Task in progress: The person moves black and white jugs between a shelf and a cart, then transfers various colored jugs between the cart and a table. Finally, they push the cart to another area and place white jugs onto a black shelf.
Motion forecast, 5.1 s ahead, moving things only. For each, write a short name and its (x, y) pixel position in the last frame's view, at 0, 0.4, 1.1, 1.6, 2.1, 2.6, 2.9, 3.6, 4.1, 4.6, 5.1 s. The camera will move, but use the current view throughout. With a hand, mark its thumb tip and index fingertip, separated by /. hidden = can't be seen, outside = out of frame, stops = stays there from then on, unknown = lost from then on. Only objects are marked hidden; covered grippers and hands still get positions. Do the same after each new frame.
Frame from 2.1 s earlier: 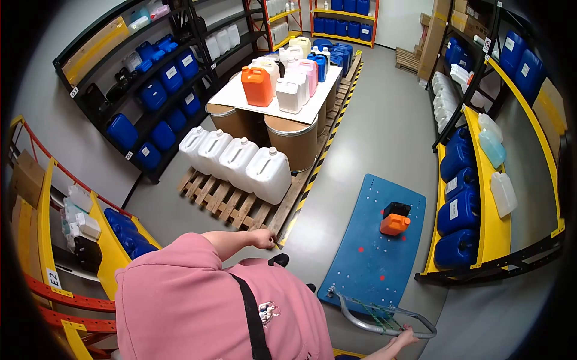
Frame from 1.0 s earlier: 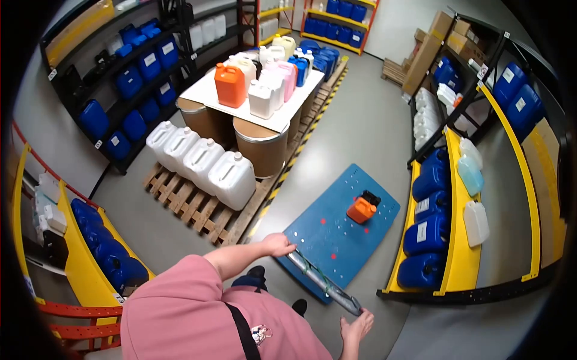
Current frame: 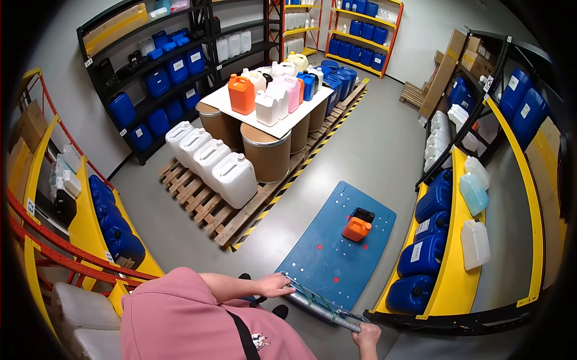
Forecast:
blue platform cart: (341, 247) (349, 230) (363, 184) (387, 165) (382, 154) (361, 157) (373, 180) stops
small white jug: (267, 108) (267, 108) (267, 108) (267, 108) (267, 108) (267, 108) (267, 108) (265, 102) (267, 99) (312, 92) (362, 95)
small white jug: (279, 100) (279, 100) (279, 100) (279, 100) (279, 100) (279, 100) (279, 100) (275, 98) (288, 103) (332, 112) (366, 126)
left hand: (294, 291)/(284, 288) (321, 264)/(312, 255) (346, 214)/(337, 210) (369, 182)/(359, 179) (372, 163)/(365, 156) (273, 164)/(271, 166) (261, 124)/(259, 126) (270, 100)/(268, 105) (269, 101)/(268, 106) (309, 97)/(308, 99) (359, 102)/(357, 105)
right hand: (355, 330)/(360, 330) (382, 296)/(386, 290) (400, 252)/(402, 244) (414, 214)/(415, 211) (413, 190)/(416, 189) (415, 191)/(416, 190) (357, 130)/(354, 128) (280, 91)/(281, 90) (294, 93)/(295, 95) (338, 102)/(340, 107) (369, 120)/(368, 124)

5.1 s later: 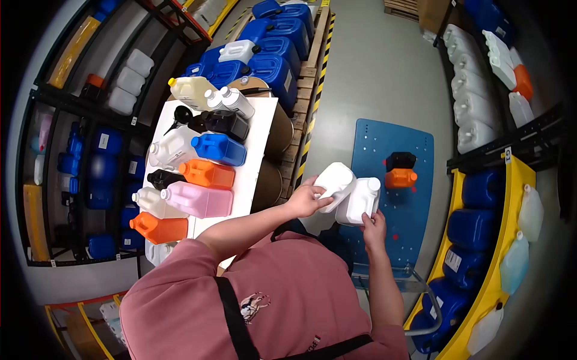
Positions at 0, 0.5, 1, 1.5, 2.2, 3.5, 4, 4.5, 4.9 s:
small white jug: (333, 185) (367, 125) (391, 124) (397, 128) stops
small white jug: (360, 202) (384, 146) (397, 143) stops
pink jug: (199, 200) (199, 200) (199, 200) (199, 200) (199, 200) (199, 200) (197, 208) (209, 220) (224, 226)
large orange jug: (160, 227) (160, 227) (160, 227) (160, 227) (160, 227) (160, 227) (160, 227) (159, 227) (167, 241)
left hand: (331, 202)/(328, 194) (369, 123)/(363, 121) (388, 120)/(385, 118) (396, 121)/(395, 119) (334, 119)/(331, 121) (216, 253)/(220, 254) (157, 245)/(161, 246) (148, 232)/(150, 235) (150, 249)/(154, 249)
right hand: (362, 214)/(363, 215) (386, 147)/(386, 151) (393, 136)/(392, 139) (391, 142)/(392, 146) (367, 184)/(369, 184) (181, 200)/(181, 194) (185, 213)/(190, 202) (196, 228)/(205, 220) (211, 236)/(220, 230)

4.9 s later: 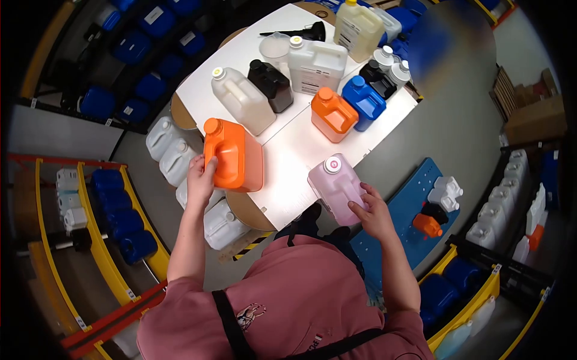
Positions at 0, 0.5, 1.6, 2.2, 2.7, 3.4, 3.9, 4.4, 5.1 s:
pink jug: (339, 189) (397, 250) (395, 287) stops
large orange jug: (233, 157) (336, 201) (391, 248) (405, 254) (405, 271) stops
small orange jug: (334, 114) (334, 114) (334, 114) (334, 114) (334, 114) (334, 114) (334, 114) (332, 114) (323, 125)
left hand: (213, 159)/(215, 161) (345, 217)/(346, 209) (403, 262)/(402, 257) (413, 277)/(420, 272) (374, 239)/(373, 231) (369, 233)/(366, 226) (321, 160)/(320, 155) (341, 105)/(325, 109) (328, 121)/(312, 115)
right hand: (350, 203)/(355, 200) (400, 269)/(399, 268) (397, 289)/(392, 291) (418, 272)/(412, 269) (422, 279)/(414, 280) (400, 273)/(401, 274) (390, 251)/(390, 250) (392, 126)/(396, 114) (370, 114)/(377, 113)

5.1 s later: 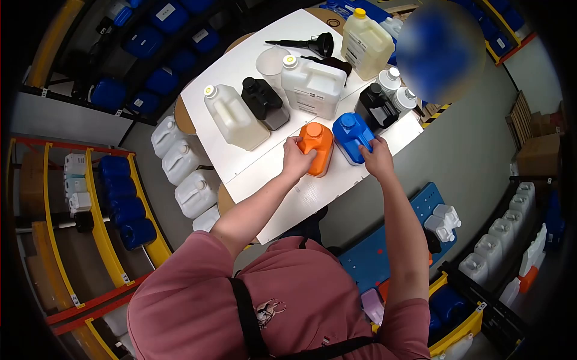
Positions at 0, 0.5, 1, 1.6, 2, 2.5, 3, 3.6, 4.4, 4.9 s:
small orange jug: (316, 148) (325, 162) (368, 236) (366, 251) (386, 257) (396, 270) (388, 265) (397, 268) stops
small blue jug: (353, 138) (377, 223) (388, 281) (409, 282) stops
left hand: (314, 151)/(301, 142) (325, 172)/(319, 169) (374, 246)/(371, 244) (368, 261)/(367, 260) (388, 266)/(387, 262) (391, 277)/(393, 274) (384, 281)/(383, 276) (369, 251)/(373, 248) (231, 116)/(219, 120) (214, 127)/(213, 133)
right hand: (361, 147)/(370, 146) (391, 241)/(386, 243) (393, 287)/(387, 286) (412, 284)/(408, 284) (409, 278)/(410, 284) (398, 273)/(399, 283) (389, 274)/(383, 271) (399, 274)/(398, 277) (384, 255)/(392, 249) (361, 145)/(366, 131)

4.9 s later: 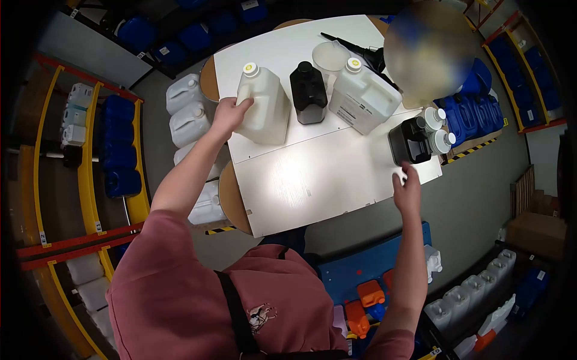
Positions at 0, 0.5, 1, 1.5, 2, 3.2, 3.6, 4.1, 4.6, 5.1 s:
small orange jug: (371, 293) (371, 293) (371, 293) (371, 293) (371, 293) (376, 298) (376, 289) (384, 294) stops
tall cream-white jug: (262, 106) (265, 160) (316, 191) (373, 276) (353, 287) (346, 296) stops
translucent white labelled jug: (364, 97) (360, 101) (396, 204) (349, 316) (333, 311) (327, 306) stops
left hand: (250, 103)/(245, 108) (250, 173)/(245, 167) (306, 211)/(309, 201) (375, 299)/(375, 289) (355, 301)/(357, 293) (360, 289)/(363, 285) (353, 266)/(355, 260) (354, 267)/(358, 263) (357, 207)/(358, 201) (312, 86)/(302, 92)
right hand: (395, 175)/(403, 163) (374, 104)/(387, 96) (412, 230)/(414, 224) (345, 322)/(341, 318) (334, 311)/(328, 307) (374, 304)/(375, 307) (377, 296)/(371, 298) (386, 295)/(382, 294) (358, 283)/(358, 282) (390, 245)/(392, 241)

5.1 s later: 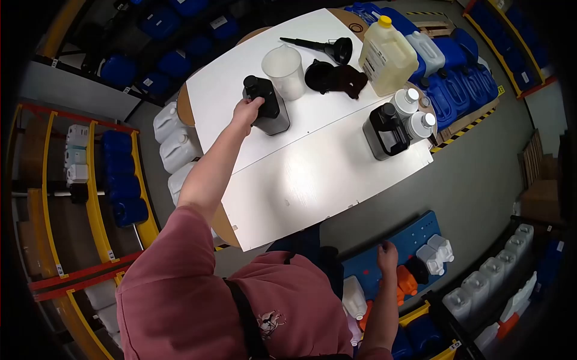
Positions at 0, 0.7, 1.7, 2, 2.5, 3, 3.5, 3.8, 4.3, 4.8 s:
black jug: (267, 105) (297, 159) (357, 186) (405, 236) (417, 283) (410, 284) (412, 287) (411, 289) (393, 291) (398, 296)
yellowish jug with yellow cap: (388, 57) (390, 53) (513, 183) (444, 288) (385, 303) (385, 295) (391, 295) (391, 301) (381, 304) (385, 306)
left hand: (262, 97)/(255, 106) (291, 160)/(286, 170) (347, 195)/(346, 191) (399, 230)/(385, 235) (420, 280)/(412, 273) (406, 282)/(407, 271) (412, 283)/(410, 274) (407, 284)/(407, 275) (385, 284)/(386, 277) (424, 271)/(422, 265)
right hand: (380, 246)/(383, 241) (410, 62)/(419, 60) (521, 236)/(514, 232) (442, 312)/(437, 305) (382, 310)/(376, 304) (380, 293)/(377, 289) (386, 288)/(382, 287) (384, 293)/(379, 292) (373, 294)/(369, 293) (367, 302)/(369, 308)

